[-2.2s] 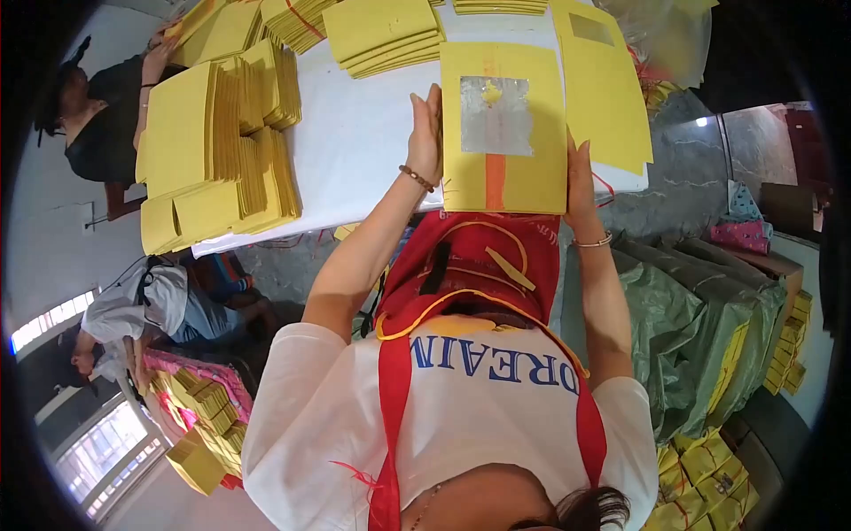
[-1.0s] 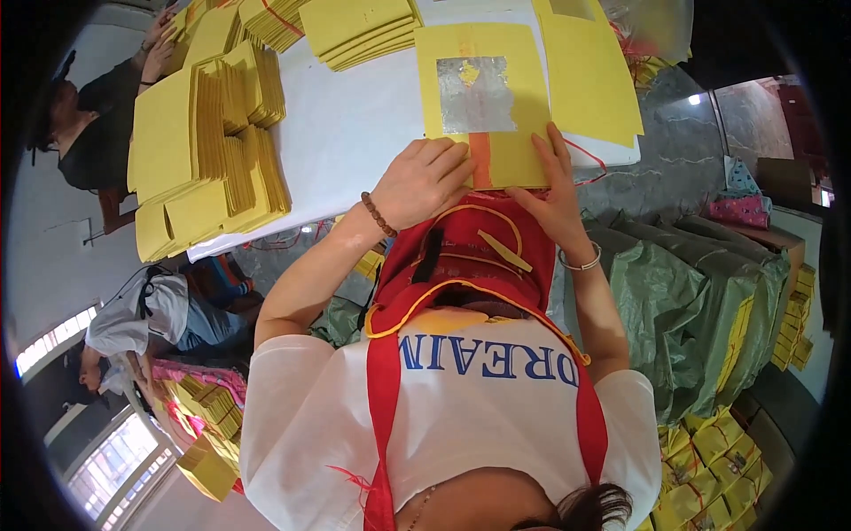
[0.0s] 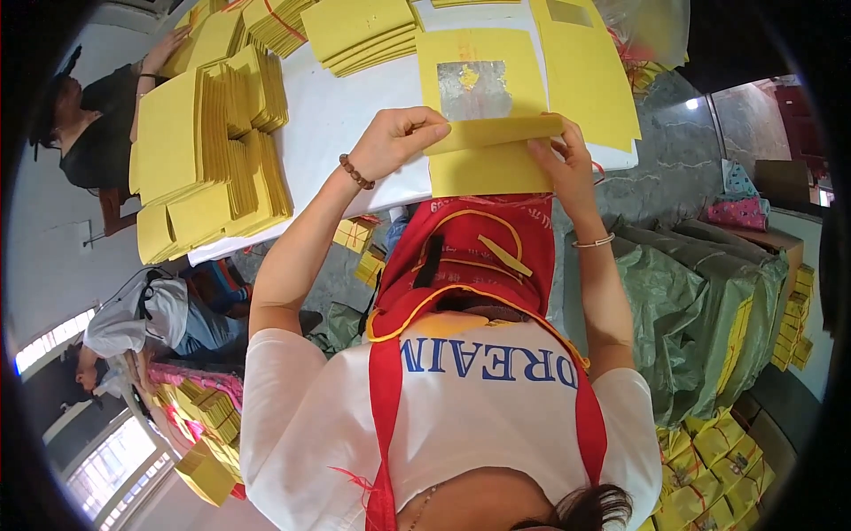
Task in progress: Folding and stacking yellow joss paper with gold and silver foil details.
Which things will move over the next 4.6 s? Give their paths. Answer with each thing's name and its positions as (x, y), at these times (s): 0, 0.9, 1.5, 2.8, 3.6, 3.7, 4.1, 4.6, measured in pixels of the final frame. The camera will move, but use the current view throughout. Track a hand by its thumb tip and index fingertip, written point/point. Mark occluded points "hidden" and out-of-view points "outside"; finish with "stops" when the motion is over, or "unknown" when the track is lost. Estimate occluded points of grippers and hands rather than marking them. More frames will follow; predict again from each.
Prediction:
yellow joss paper bunch with foil and orange stripe: (485, 104) (482, 107) (478, 102) (491, 124) (482, 113) (482, 113) (490, 111) (492, 109)
left hand: (442, 127)/(443, 133) (441, 136)/(440, 146) (442, 136)/(440, 146) (442, 159)/(444, 146) (442, 127)/(436, 121) (441, 127)/(432, 118) (504, 142)/(502, 101) (496, 160)/(502, 113)
right hand: (530, 143)/(539, 116) (534, 149)/(540, 115) (555, 130)/(555, 91) (533, 164)/(531, 146) (530, 129)/(536, 110) (530, 130)/(535, 110) (531, 127)/(536, 109) (497, 196)/(507, 157)

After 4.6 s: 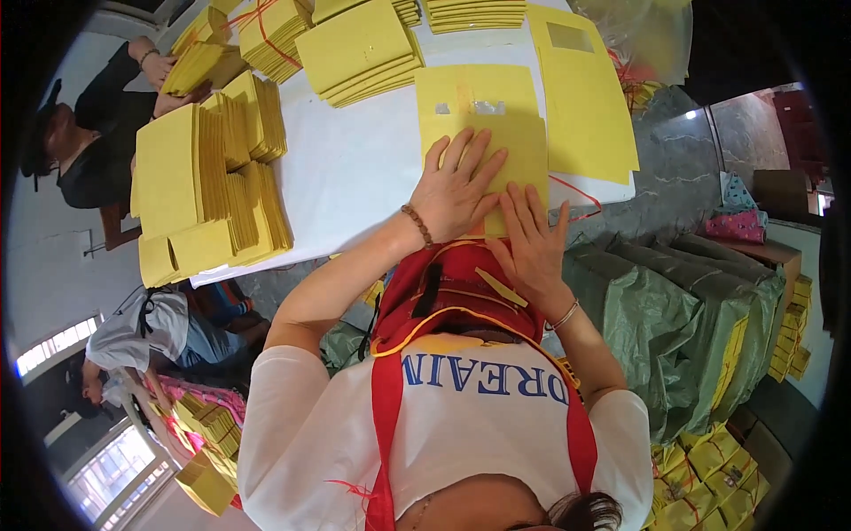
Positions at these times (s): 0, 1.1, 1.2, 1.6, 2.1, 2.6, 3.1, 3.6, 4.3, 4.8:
yellow joss paper bunch with foil and orange stripe: (489, 157) (348, 40) (358, 48) (367, 55) (360, 61) stops
left hand: (493, 198)/(500, 151) (355, 62)/(368, 32) (360, 65)/(371, 38) (385, 79)/(378, 53) (431, 135)/(434, 98) (449, 236)/(466, 196) (452, 223)/(470, 197) (448, 229)/(467, 206) (448, 239)/(470, 209) (456, 230)/(462, 209)
right hand: (493, 235)/(504, 196) (550, 205)/(542, 187) (547, 208)/(541, 190) (538, 211)/(536, 194) (534, 211)/(534, 191) (533, 210)/(543, 177) (509, 234)/(524, 185) (516, 232)/(551, 175) (520, 231)/(541, 182) (528, 219)/(546, 172)

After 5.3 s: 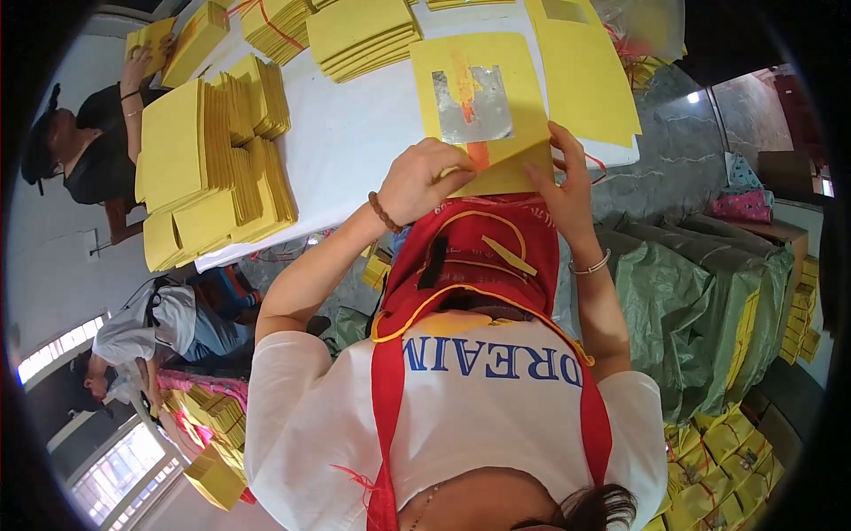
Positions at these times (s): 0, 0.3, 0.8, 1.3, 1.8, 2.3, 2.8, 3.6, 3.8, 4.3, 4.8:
yellow joss paper bunch with foil and orange smear: (480, 113) (481, 114) (479, 114) (461, 99) (431, 62) (471, 96) (469, 99) (493, 166) (498, 184) hidden hidden
single yellow sheet with silver foil: (584, 61) (584, 61) (584, 61) (584, 61) (584, 61) (615, 82) (554, 73) (490, 109) (491, 105) (484, 103) (482, 101)
left hand: (468, 179)/(469, 171) (462, 176)/(464, 173) (440, 160)/(444, 161) (417, 153)/(419, 149) (405, 118)/(403, 110) (452, 169)/(460, 159) (459, 181)/(467, 167) (467, 193)/(475, 181) (461, 196)/(476, 181) (471, 183)/(477, 170) (463, 189)/(472, 178)
right hand: (528, 169)/(549, 126) (530, 167)/(551, 126) (562, 143)/(552, 123) (533, 146)/(539, 120) (527, 143)/(528, 121) (667, 105)/(675, 85) (614, 88)/(613, 56) (545, 137)/(541, 115) (546, 132)/(541, 113) (537, 130)/(533, 111) (529, 140)/(526, 113)

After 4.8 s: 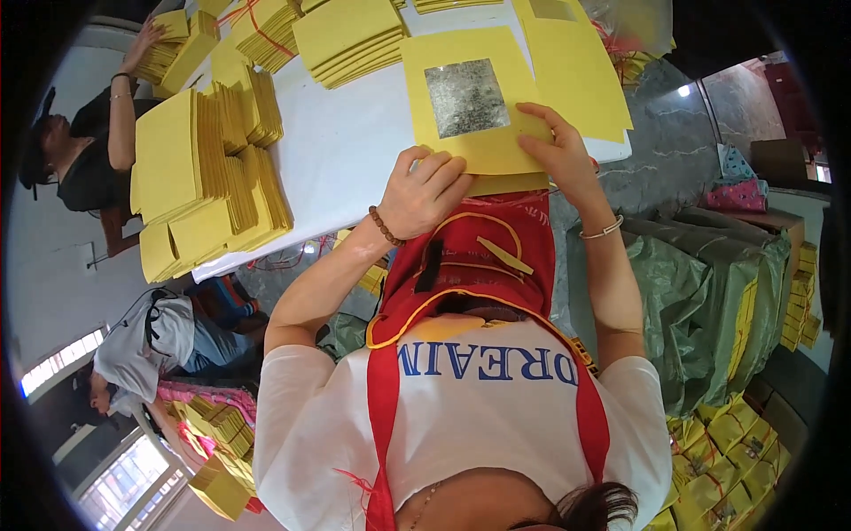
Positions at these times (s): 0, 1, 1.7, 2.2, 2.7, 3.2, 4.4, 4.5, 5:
yellow joss paper bunch with foil and orange smear: hidden hidden (499, 152) (501, 153) (501, 150) (500, 150) (500, 149) (500, 150) (482, 121)
left hand: (456, 191)/(464, 179) (462, 182)/(482, 156) (470, 196)/(488, 161) (467, 168)/(462, 164) (463, 163)/(461, 162) (459, 157)/(456, 161) (460, 161)/(460, 160) (463, 163)/(462, 163) (470, 186)/(508, 153)
right hand: (520, 139)/(516, 113) (556, 134)/(544, 120) (549, 156)/(541, 139) (551, 146)/(542, 133) (550, 146)/(544, 131) (550, 154)/(543, 137) (534, 164)/(550, 127) (525, 163)/(552, 112) (515, 162)/(541, 108)

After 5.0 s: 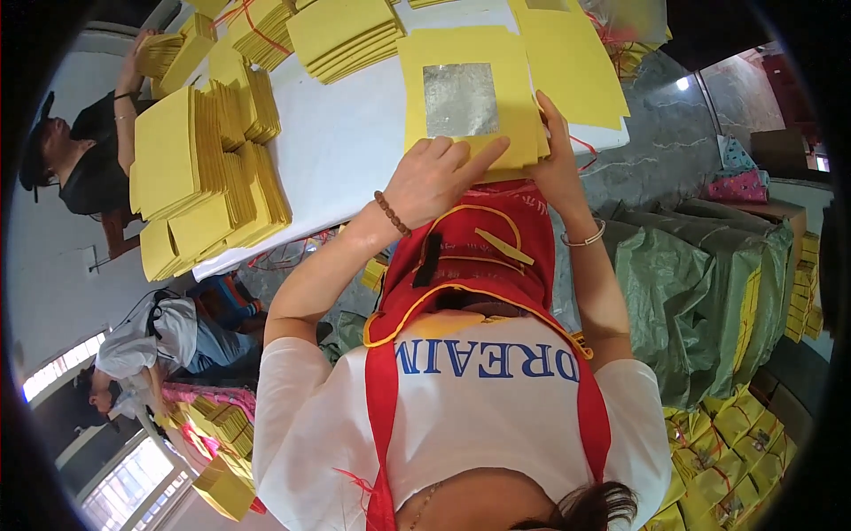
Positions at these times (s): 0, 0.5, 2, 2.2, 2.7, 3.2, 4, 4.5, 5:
yellow joss paper bunch with foil and orange smear: (476, 109) (466, 103) (478, 82) (484, 78) (496, 67) (500, 118) (480, 154) (477, 117) (477, 124)
single yellow sheet with silver foil: (465, 102) (462, 96) hidden hidden (497, 62) (496, 107) (476, 150) hidden hidden
left hand: (467, 174)/(503, 138) (486, 166)/(498, 129) (397, 86)/(380, 54) (391, 83)/(385, 59) (421, 97)/(436, 60) (457, 138)/(478, 118) (434, 197)/(451, 180) (427, 148)/(404, 110) (428, 149)/(406, 111)
right hand: (512, 149)/(535, 94) (484, 149)/(506, 112) (549, 113)/(549, 87) (545, 118)/(542, 99) (548, 113)/(540, 95) (546, 171)/(529, 132) (528, 187)/(523, 165) (526, 145)/(533, 112) (520, 142)/(523, 122)

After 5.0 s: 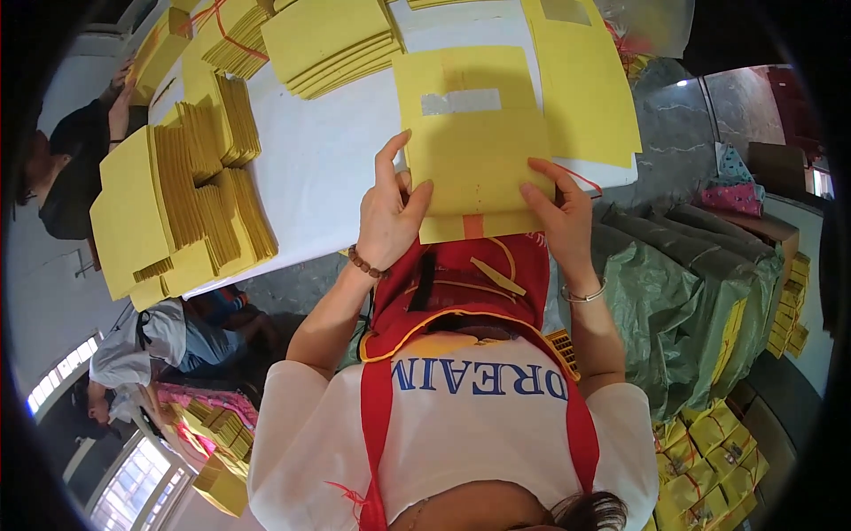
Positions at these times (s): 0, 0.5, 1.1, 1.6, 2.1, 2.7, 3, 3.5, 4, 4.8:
yellow joss paper bunch with foil and orange smear: (480, 162) (479, 164) (486, 167) (478, 163) (479, 167) (405, 79) (320, 12) (331, 26) (334, 27) (327, 35)
left hand: (423, 188)/(400, 141) (425, 186)/(406, 143) (471, 198)/(481, 156) (504, 238)/(508, 170) (491, 217)/(503, 172) (376, 121)/(396, 60) (309, 41)/(322, 8) (349, 49)/(346, 20) (357, 59)/(345, 23) (442, 232)/(450, 196)
right hand: (526, 187)/(531, 161) (528, 186)/(536, 174) (525, 179)/(533, 172) (515, 204)/(532, 174) (518, 219)/(515, 187) (581, 193)/(572, 168) (557, 195)/(549, 177) (552, 195)/(548, 179) (543, 198)/(542, 179) (533, 193)/(531, 171)

